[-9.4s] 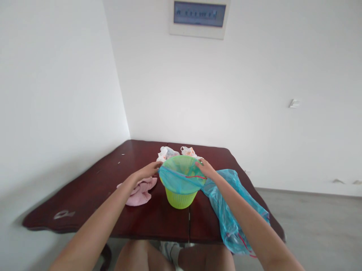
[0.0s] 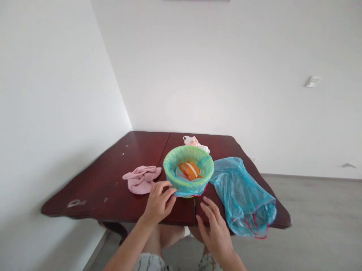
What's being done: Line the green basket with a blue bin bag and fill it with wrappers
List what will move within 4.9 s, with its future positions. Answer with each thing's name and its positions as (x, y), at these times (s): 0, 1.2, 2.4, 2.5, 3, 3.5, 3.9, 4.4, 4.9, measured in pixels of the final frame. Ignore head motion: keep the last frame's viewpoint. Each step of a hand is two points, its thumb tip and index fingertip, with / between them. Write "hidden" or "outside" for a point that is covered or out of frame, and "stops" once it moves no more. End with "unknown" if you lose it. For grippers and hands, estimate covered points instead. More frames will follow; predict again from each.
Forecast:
blue drawstring bin bag: (187, 184) (190, 180) (198, 197) (197, 196) (197, 175) (196, 160) (198, 153) (192, 172) (184, 192)
green plastic basket: (188, 176) (188, 176) (197, 189) (198, 189) (193, 194) stops
orange snack wrapper: (189, 170) (189, 170) (189, 170) (189, 170) (196, 172) (201, 174) (200, 172) hidden hidden
left hand: (172, 192)/(176, 190) (170, 166)/(168, 173) (177, 175)/(175, 182) (178, 172)/(175, 179) (173, 153)/(170, 159) (178, 129)/(173, 139) (171, 124)/(172, 128) (151, 165)/(158, 159) (144, 201)/(142, 202)
right hand: (203, 216)/(200, 205) (216, 177)/(216, 184) (224, 193)/(220, 198) (223, 189)/(219, 192) (223, 164)/(224, 172) (218, 146)/(217, 150) (228, 126)/(226, 127) (255, 185)/(246, 189) (215, 208)/(217, 208)

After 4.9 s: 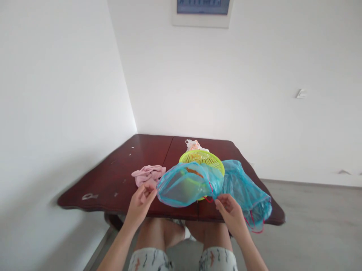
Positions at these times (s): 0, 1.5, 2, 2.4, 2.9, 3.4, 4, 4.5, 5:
blue drawstring bin bag: (189, 184) (207, 187) (207, 187) (203, 184) (205, 178) (207, 165) (205, 175) (202, 171) (201, 168)
orange snack wrapper: hidden hidden hidden hidden (201, 176) hidden hidden (197, 168) hidden
left hand: (156, 190)/(154, 191) (186, 195)/(187, 190) (184, 185)/(184, 191) (158, 161)/(157, 163) (169, 162)/(158, 144) (172, 143)/(166, 131) (231, 172)/(232, 132) (221, 135)/(210, 152) (208, 125)/(215, 136)
right hand: (216, 199)/(218, 200) (245, 198)/(242, 212) (248, 203)/(246, 208) (268, 207)/(258, 192) (242, 187)/(248, 168) (247, 157)/(252, 149) (215, 135)/(215, 144) (214, 140)/(215, 142) (214, 151)/(219, 165)

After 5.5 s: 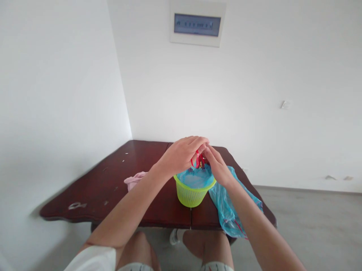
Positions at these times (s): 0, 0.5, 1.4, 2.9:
blue drawstring bin bag: (194, 178) (204, 171) (195, 172) (218, 157)
left hand: (206, 149)/(212, 147) (202, 175)/(216, 176) (190, 186)/(193, 172) (159, 205)/(162, 200)
right hand: (204, 146)/(198, 155) (214, 140)/(213, 148) (198, 163)/(198, 166) (230, 212)/(233, 200)

